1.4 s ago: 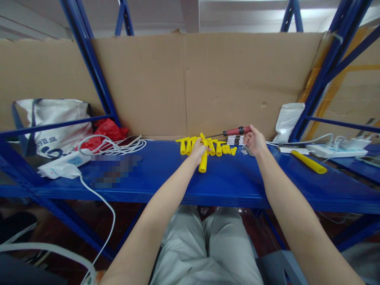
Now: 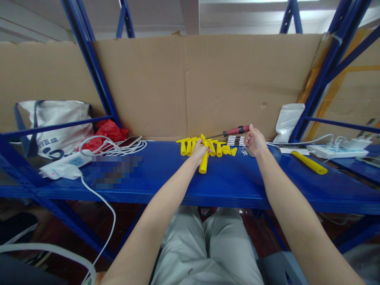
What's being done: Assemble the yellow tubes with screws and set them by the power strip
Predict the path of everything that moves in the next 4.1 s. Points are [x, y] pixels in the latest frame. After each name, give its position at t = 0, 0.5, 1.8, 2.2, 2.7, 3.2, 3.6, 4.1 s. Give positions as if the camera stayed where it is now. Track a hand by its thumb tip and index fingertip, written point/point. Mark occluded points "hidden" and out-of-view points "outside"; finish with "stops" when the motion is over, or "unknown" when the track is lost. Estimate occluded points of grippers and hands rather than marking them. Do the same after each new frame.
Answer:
red and black screwdriver: [234, 131] [234, 132] [235, 132] [237, 138] [227, 149] [224, 157] stops
left hand: [210, 148]/[205, 138] [209, 149]/[205, 138] [209, 149]/[205, 138] [209, 150]/[204, 137] [211, 154]/[210, 144] stops
right hand: [249, 122]/[250, 130] [250, 121]/[249, 130] [250, 120]/[245, 127] [248, 123]/[252, 132] [237, 141]/[240, 143] [233, 154]/[235, 155] [235, 155]/[237, 155] [246, 147]/[254, 144]

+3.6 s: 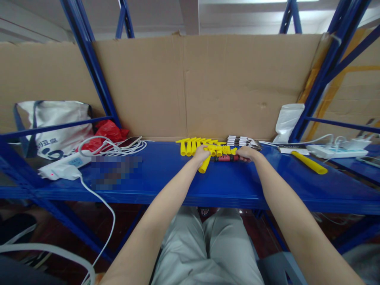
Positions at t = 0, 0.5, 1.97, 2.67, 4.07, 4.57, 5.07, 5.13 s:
black and white card sleeve: hidden hidden hidden [239, 127] [212, 146] [211, 141] [217, 134] [217, 134]
left hand: [209, 154]/[209, 146] [210, 153]/[209, 146] [209, 149]/[207, 143] [206, 145]/[204, 141] [207, 148]/[207, 144] [204, 145]/[206, 142] [211, 153]/[207, 151] [213, 154]/[208, 152]
right hand: [235, 155]/[237, 155] [246, 147]/[254, 144] unknown

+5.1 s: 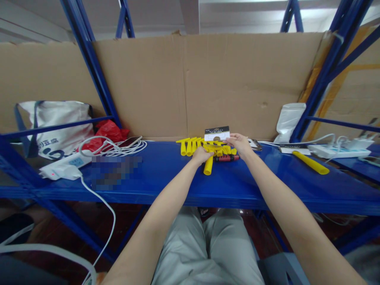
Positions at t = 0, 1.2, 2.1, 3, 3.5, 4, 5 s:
yellow tube scraper: [210, 161] [184, 145] [216, 149] [225, 157] [228, 157] [227, 157] [228, 162]
black and white card sleeve: [217, 134] [218, 140] [210, 142] [214, 137] [215, 138] [215, 140] [210, 142]
left hand: [213, 154]/[208, 152] [185, 140]/[185, 140] [203, 140]/[203, 140] [205, 135]/[209, 139] [202, 134]/[204, 136] [212, 143]/[213, 142] [209, 144]/[209, 143]
right hand: [224, 138]/[228, 136] [225, 134]/[230, 136] [219, 139]/[224, 140] [222, 138]/[226, 139] [225, 140]/[228, 140] [225, 141]/[227, 140] [216, 150]/[213, 146]

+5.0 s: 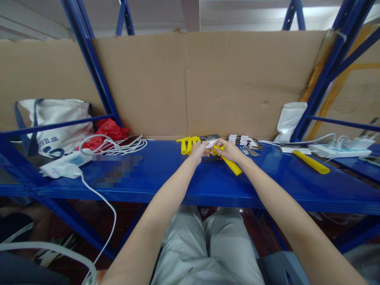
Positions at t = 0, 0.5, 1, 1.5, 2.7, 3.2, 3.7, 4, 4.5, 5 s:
yellow tube scraper: [228, 161] [229, 161] [230, 155] [252, 135] [303, 164] [307, 161] [317, 162] [324, 163] [326, 163] [327, 164]
black and white card sleeve: [210, 141] [212, 140] [224, 129] [264, 110] [287, 146] [292, 147] [297, 147] [300, 148] stops
yellow tube scraper with card sleeve: [311, 162] [311, 162] [311, 162] [311, 162] hidden hidden hidden [331, 163] stops
right hand: [216, 149]/[213, 145] [216, 150]/[210, 149] [223, 145]/[219, 136] [249, 130]/[254, 117] [291, 154]/[288, 151] [296, 153]/[296, 151] unknown

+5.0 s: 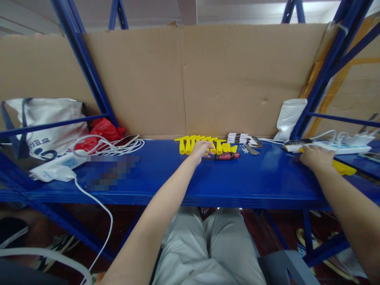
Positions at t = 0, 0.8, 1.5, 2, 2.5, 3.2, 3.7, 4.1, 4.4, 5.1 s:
yellow T-shaped tube handle: [182, 146] [182, 146] [181, 143] [182, 142] [186, 139] [193, 133] [198, 139] [202, 146] [201, 148] [212, 154]
left hand: [211, 144]/[213, 143] [211, 143]/[213, 144] [188, 146]/[182, 143] [187, 146]/[181, 141] unknown
right hand: [302, 150]/[301, 149] [245, 127]/[242, 124] [242, 142]/[237, 140] [241, 142]/[235, 140] [240, 143]/[234, 141] [239, 144]/[233, 143] [239, 144]/[233, 143] [238, 144]/[232, 144] [241, 143]/[235, 142] [247, 149]/[258, 148]

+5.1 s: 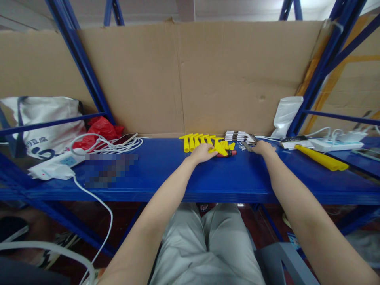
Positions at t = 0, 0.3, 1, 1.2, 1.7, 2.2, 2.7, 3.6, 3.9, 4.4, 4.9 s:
thin metal blade: [250, 147] [250, 145] [228, 138] [219, 145] [217, 145] [218, 144] [218, 143] [220, 143] [220, 143] [230, 148] [230, 148]
left hand: [217, 152]/[214, 151] [219, 153]/[215, 151] [215, 151]/[212, 149] [213, 149]/[210, 147] [213, 148]/[210, 142] [213, 149]/[217, 144] [213, 148]/[218, 143] [212, 149]/[219, 140] [213, 149]/[219, 140] [219, 152]/[228, 144] [220, 151]/[228, 144]
right hand: [244, 146]/[255, 146] [246, 147]/[253, 145] [232, 139]/[234, 141] [223, 144]/[227, 146] [221, 146]/[223, 148] [221, 146]/[222, 147] [220, 146]/[220, 148] [219, 144]/[220, 148] [221, 144]/[221, 147] [221, 140]/[225, 144] [222, 138]/[226, 142]

